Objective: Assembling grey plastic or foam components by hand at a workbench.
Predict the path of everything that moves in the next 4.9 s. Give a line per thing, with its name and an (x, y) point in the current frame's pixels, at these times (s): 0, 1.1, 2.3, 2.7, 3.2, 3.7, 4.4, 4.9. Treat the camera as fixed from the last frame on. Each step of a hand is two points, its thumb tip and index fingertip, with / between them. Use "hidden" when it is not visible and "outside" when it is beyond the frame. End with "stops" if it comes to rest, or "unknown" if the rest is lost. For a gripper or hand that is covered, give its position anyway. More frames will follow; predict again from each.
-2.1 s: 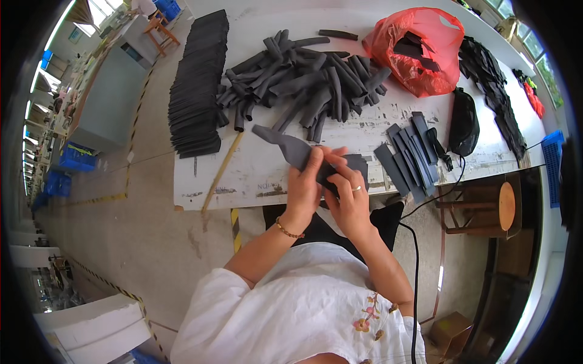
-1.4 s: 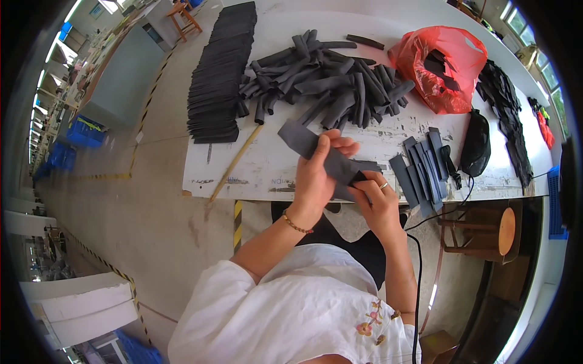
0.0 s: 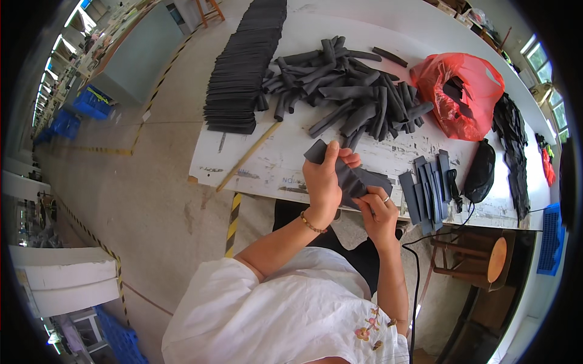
grey fabric sleeve: (339, 170) (332, 159) (380, 169) (364, 180) (364, 180) (364, 180) hidden hidden
grey fabric sleeve: (330, 118) (330, 118) (330, 118) (326, 120) (314, 123) (323, 133) (342, 146) (342, 149)
flat dark insert strip: hidden hidden hidden hidden hidden (437, 183) (373, 184) (375, 187)
flat dark insert strip: hidden hidden hidden (406, 187) (406, 191) (413, 204) stops
left hand: (335, 141)/(342, 150) (314, 128)/(328, 120) (312, 118)/(315, 119) (329, 115)/(322, 108) (310, 122)/(316, 123) (321, 131)/(323, 130) (347, 139)/(351, 141) (361, 157)/(358, 148)
right hand: (358, 199)/(363, 198) (360, 184)/(360, 182) (405, 184)/(401, 182) (413, 189)/(419, 187) (401, 200)/(407, 199) (437, 193)/(444, 183) (372, 195)/(379, 181) (368, 188)/(380, 173)

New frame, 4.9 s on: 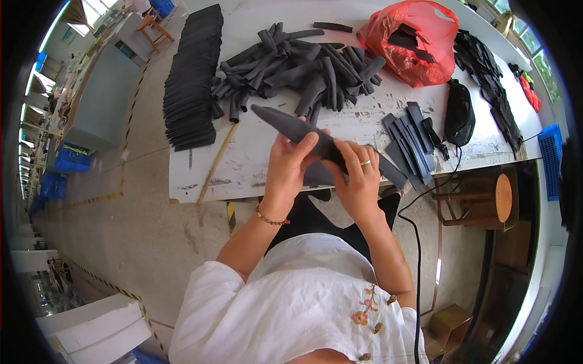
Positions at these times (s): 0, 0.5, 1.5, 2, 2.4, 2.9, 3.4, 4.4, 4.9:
grey fabric sleeve: (296, 130) (293, 140) (303, 145) (302, 143) (288, 135) (328, 158) (327, 152) (327, 152) hidden
grey fabric sleeve: (310, 96) (310, 96) (310, 96) (310, 96) (310, 96) (310, 96) (307, 95) (281, 117) (293, 125)
flat dark insert strip: (339, 157) (336, 170) hidden hidden hidden hidden hidden hidden hidden
flat dark insert strip: (387, 167) (387, 167) (387, 167) (387, 167) (387, 167) (387, 167) (377, 159) (345, 154) (332, 157)
left hand: (314, 133)/(312, 124) (313, 135)/(325, 138) (304, 131)/(321, 128) (305, 129)/(321, 125) (272, 121)/(293, 111) (297, 136)/(299, 133) (302, 83)/(301, 85) (280, 113)/(283, 112) (298, 116)/(301, 117)
right hand: (334, 161)/(338, 143) (333, 180)/(338, 166) (338, 170)/(341, 165) (337, 168)/(340, 161) (362, 148)/(359, 147) (358, 164)/(357, 169) (380, 169)/(385, 160) (343, 170)/(353, 156) (340, 171)/(335, 153)

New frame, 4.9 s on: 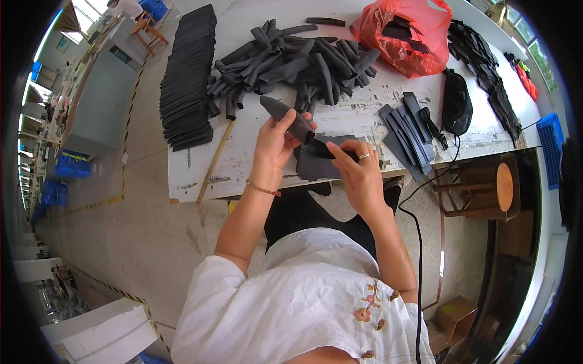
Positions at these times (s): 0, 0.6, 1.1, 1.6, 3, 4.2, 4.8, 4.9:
grey fabric sleeve: (288, 119) (290, 125) (291, 132) (297, 136) (317, 142) (332, 148) stops
flat dark insert strip: (328, 148) (338, 146) (329, 161) hidden hidden hidden hidden hidden
flat dark insert strip: hidden hidden hidden hidden hidden (380, 155) (389, 136) (382, 134)
left hand: (293, 111)/(296, 111) (302, 122)/(300, 114) (318, 130)/(328, 128) (308, 120)/(320, 115) (280, 120)/(285, 116) (277, 108)/(282, 112) (291, 111)/(293, 102) (288, 111)/(291, 104)
right hand: (337, 164)/(331, 146) (335, 156)/(330, 132) (326, 166)/(331, 152) (335, 159)/(340, 157) (351, 142)/(352, 144) (384, 169)/(388, 154) (399, 147)/(407, 138) (385, 147)/(393, 139)

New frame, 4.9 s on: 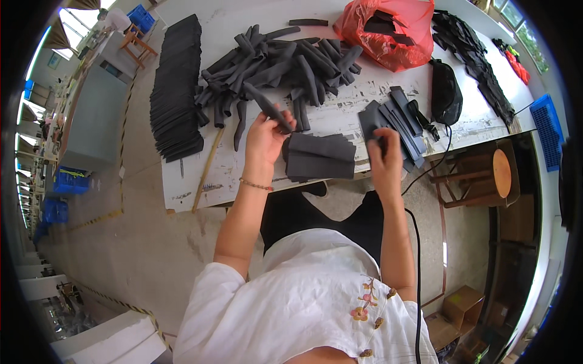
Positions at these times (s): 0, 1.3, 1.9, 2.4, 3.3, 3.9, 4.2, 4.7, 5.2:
grey fabric sleeve: (268, 107) (288, 122) (283, 126) (282, 130) (292, 139) (292, 139) (289, 137) (294, 135) (296, 141)
flat dark insert strip: (372, 130) (334, 140) (323, 159) (317, 157) hidden hidden hidden hidden hidden
left hand: (276, 114)/(278, 106) (289, 119)/(294, 113) (295, 124)/(309, 123) (300, 126)/(312, 127) (292, 129)/(309, 123) (297, 129)/(312, 125) (287, 122)/(307, 114) (289, 119)/(311, 112) (299, 126)/(317, 126)
right hand: (375, 144)/(383, 135) (334, 148)/(329, 134) (316, 167)/(320, 151) (316, 163)/(319, 151) (324, 162)/(324, 157) (323, 161)/(322, 156) (318, 151)/(323, 148) (335, 139)/(331, 143) (332, 141)/(329, 151)

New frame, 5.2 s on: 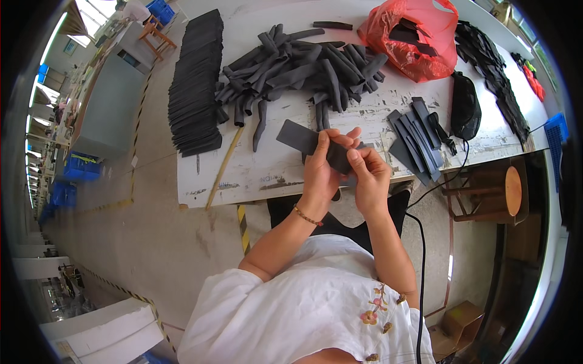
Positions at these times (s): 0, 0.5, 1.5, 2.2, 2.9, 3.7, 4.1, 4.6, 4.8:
grey fabric sleeve: (315, 146) (312, 144) (319, 146) (335, 148) (345, 147) (342, 154) stops
grey fabric sleeve: (261, 125) (261, 125) (261, 125) (261, 125) (261, 125) (262, 118) (273, 126) (267, 126) (266, 126)
flat dark insert strip: hidden hidden hidden hidden hidden hidden hidden (391, 167) (415, 162)
left hand: (321, 132)/(338, 133) (311, 130)/(333, 135) (312, 129)/(333, 136) (312, 139)/(316, 143) (277, 119)/(280, 116) (264, 111)/(260, 110) (286, 134)/(283, 133) (263, 131)/(247, 126) (263, 129)/(254, 131)
right hand: (353, 150)/(348, 159) (349, 148)/(347, 151) (354, 158)/(351, 156) (363, 159)/(363, 156) (380, 149)/(378, 147) (400, 166)/(406, 159) (398, 167)/(401, 164) (400, 180)/(400, 170) (415, 162)/(419, 149)

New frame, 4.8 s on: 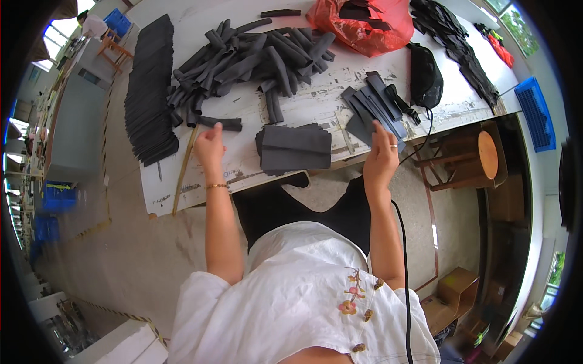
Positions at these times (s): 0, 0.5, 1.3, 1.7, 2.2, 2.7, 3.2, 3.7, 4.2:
grey fabric sleeve: (219, 123) (207, 127) (216, 132) (214, 136) (221, 136) (193, 140) (201, 146) (214, 150) (221, 150)
flat dark insert strip: (375, 136) (328, 134) (275, 157) (279, 149) (291, 141) (289, 142) (289, 155) (309, 156) (308, 153)
left hand: (218, 127)/(211, 130) (216, 127)/(214, 127) (233, 119)/(241, 120) (240, 118)/(247, 118) (249, 118)/(252, 119) (252, 124)/(249, 116) (258, 128)/(272, 125) (260, 123)/(274, 118) (251, 106)/(258, 112)
right hand: (375, 137)/(377, 123) (323, 152)/(337, 144) (289, 168)/(279, 146) (296, 161)/(286, 141) (302, 153)/(289, 135) (286, 151)/(280, 129) (291, 166)/(289, 148) (303, 161)/(306, 155) (312, 169)/(317, 165)

